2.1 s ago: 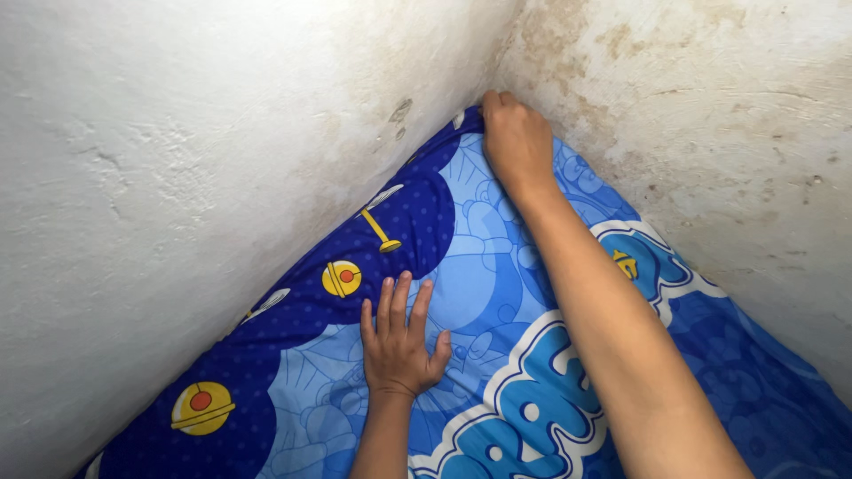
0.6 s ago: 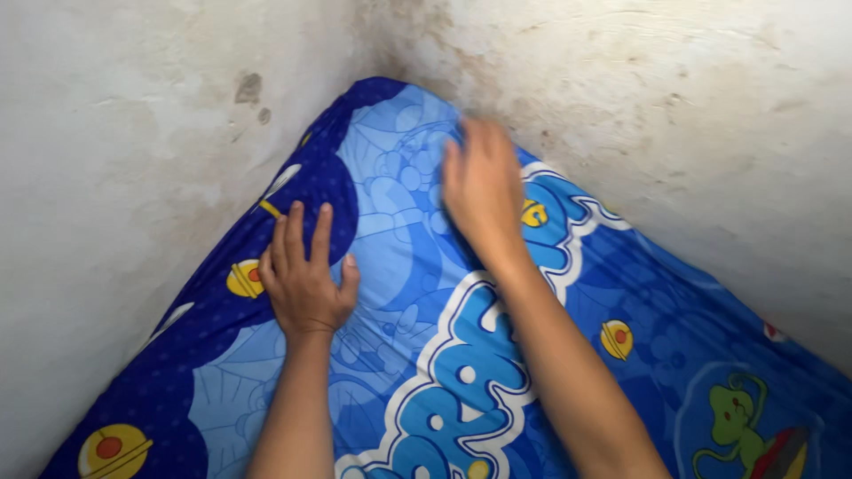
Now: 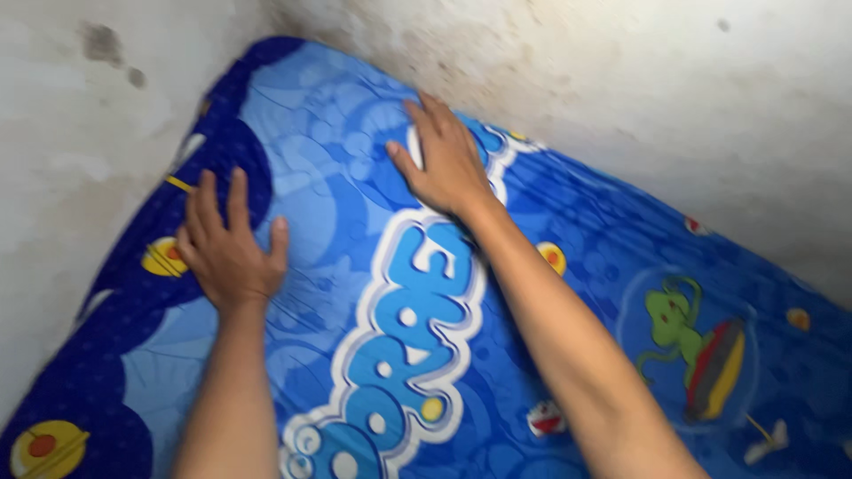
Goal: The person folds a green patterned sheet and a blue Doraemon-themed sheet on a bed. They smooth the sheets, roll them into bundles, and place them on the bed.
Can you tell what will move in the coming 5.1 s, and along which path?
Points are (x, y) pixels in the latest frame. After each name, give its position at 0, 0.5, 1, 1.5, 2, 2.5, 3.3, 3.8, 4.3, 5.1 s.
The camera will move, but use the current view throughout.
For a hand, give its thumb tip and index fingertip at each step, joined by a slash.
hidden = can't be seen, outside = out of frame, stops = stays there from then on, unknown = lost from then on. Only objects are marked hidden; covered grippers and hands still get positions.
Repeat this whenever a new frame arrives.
left hand: (280, 217)/(233, 174) (517, 303)/(511, 255) (515, 286)/(506, 241) (510, 285)/(499, 241) (524, 288)/(510, 243) (630, 250)/(631, 223) (694, 301)/(693, 261) (559, 400)/(552, 360) (472, 419)/(438, 383) outside
right hand: (394, 141)/(416, 97) (569, 244)/(582, 201) (619, 229)/(637, 220) (653, 237)/(660, 230) (614, 231)/(643, 216) (616, 245)/(640, 211) (723, 287)/(745, 274) (687, 376)/(709, 328) (584, 257)/(595, 217) outside

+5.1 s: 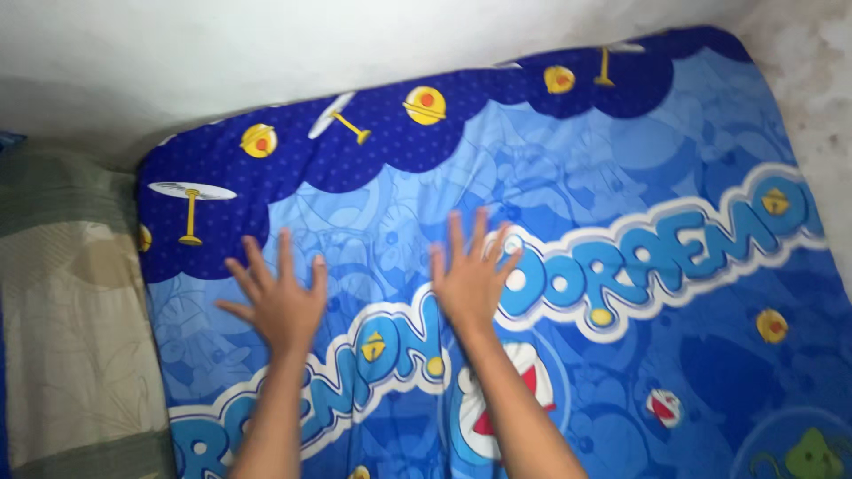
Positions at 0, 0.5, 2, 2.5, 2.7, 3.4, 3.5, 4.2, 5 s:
left hand: (322, 260)/(287, 230) (291, 231)/(286, 198) (199, 154)/(202, 166) (183, 143)/(201, 154) (192, 144)/(211, 154) (175, 145)/(202, 153) (178, 144)/(210, 153) (136, 138)/(156, 151) (222, 249)/(201, 176)
right hand: (435, 247)/(461, 212) (291, 213)/(312, 168) (163, 192)/(208, 191) (113, 145)/(129, 150) (108, 165)/(129, 153) (102, 216)/(128, 166) (110, 217)/(130, 173) (140, 224)/(156, 195) (131, 407)/(136, 383)

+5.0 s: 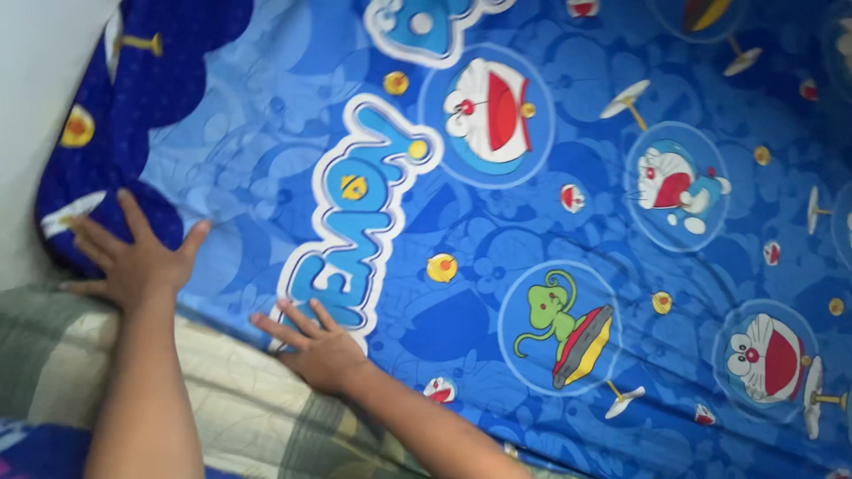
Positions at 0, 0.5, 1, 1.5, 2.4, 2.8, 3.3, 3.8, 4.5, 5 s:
left hand: (206, 230)/(122, 198) (550, 353)/(554, 317) (581, 388)/(567, 317) (622, 408)/(613, 348) (634, 475)/(613, 469) outside/(623, 469) outside outside outside outside
right hand: (279, 368)/(263, 356) (524, 431)/(542, 416) (529, 439)/(517, 432) outside outside outside outside outside outside outside

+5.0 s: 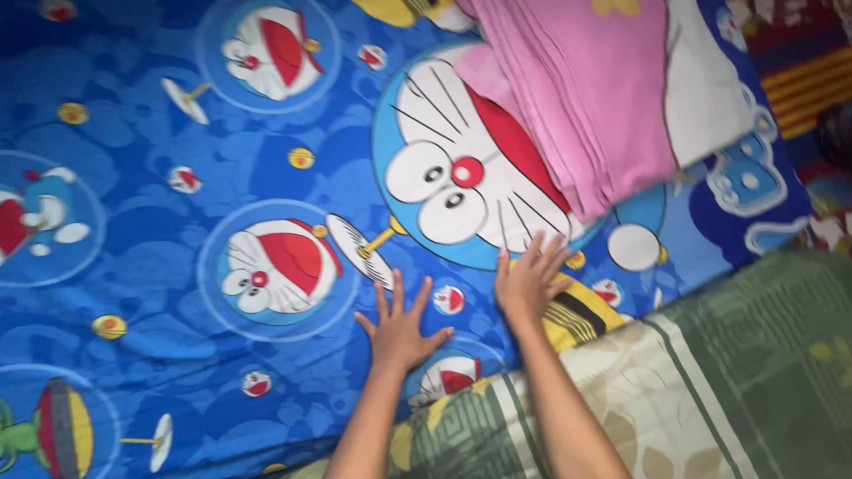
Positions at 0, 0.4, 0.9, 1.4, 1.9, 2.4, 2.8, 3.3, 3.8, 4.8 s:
left hand: (453, 335)/(427, 279) (308, 332)/(290, 307) outside outside outside outside unknown
right hand: (499, 243)/(547, 221) (394, 235)/(421, 202) (114, 399)/(120, 348) outside outside outside outside outside unknown

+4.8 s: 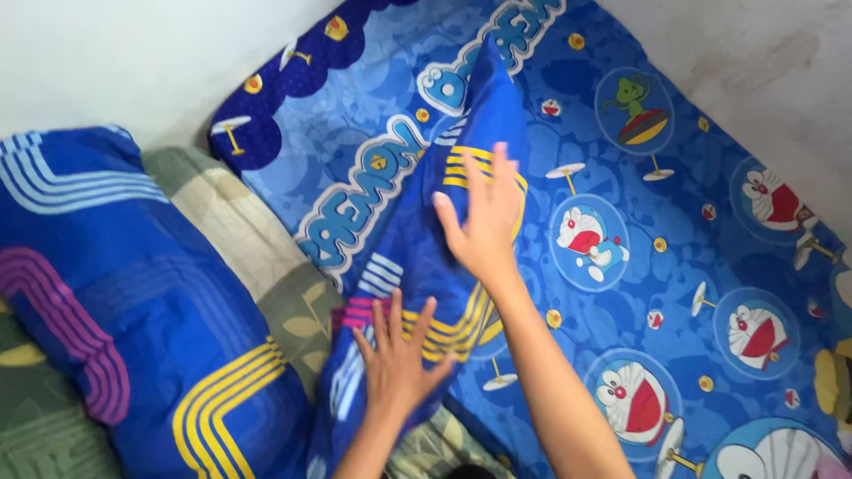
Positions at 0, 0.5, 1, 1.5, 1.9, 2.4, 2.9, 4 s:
blue pillow with colorful stripes: (433, 259) (449, 245) (438, 250) (385, 255) (404, 261) (473, 252) (472, 261) (501, 246)
left hand: (458, 354)/(434, 294) (469, 354)/(462, 294) (457, 329)/(443, 273) (390, 251)/(333, 228) (336, 221)/(332, 227) (446, 244)/(431, 215) (415, 256)/(382, 250) (416, 226)/(391, 220)
right hand: (436, 198)/(467, 152) (460, 219)/(490, 190) (452, 176)/(488, 145) (468, 296)/(459, 306) (506, 273)/(499, 275) (562, 249)/(594, 236) (543, 281)/(550, 293) (621, 287)/(616, 282)

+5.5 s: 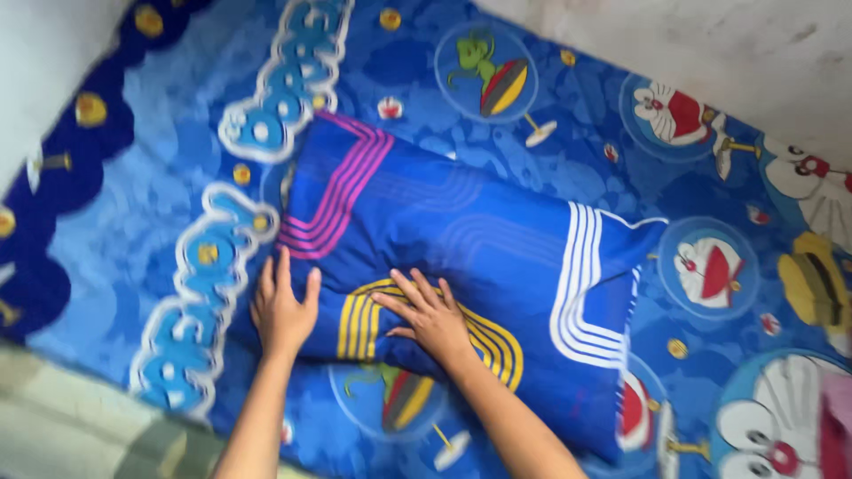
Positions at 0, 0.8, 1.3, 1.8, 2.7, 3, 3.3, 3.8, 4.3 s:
blue pillow with colorful stripes: (459, 273) (418, 267) (202, 116) (150, 128) (180, 152) stops
blue bolster with colorful stripes: outside outside outside outside outside outside (151, 466) (148, 455) (202, 357)
left hand: (318, 273)/(282, 246) (298, 227)/(300, 231) (80, 271)/(91, 255) (160, 263)/(142, 266) outside outside outside outside outside
right hand: (386, 336)/(370, 297) (467, 341)/(453, 331) (345, 173)/(364, 150) (250, 241)/(283, 217) (137, 409)/(147, 396) outside outside outside outside

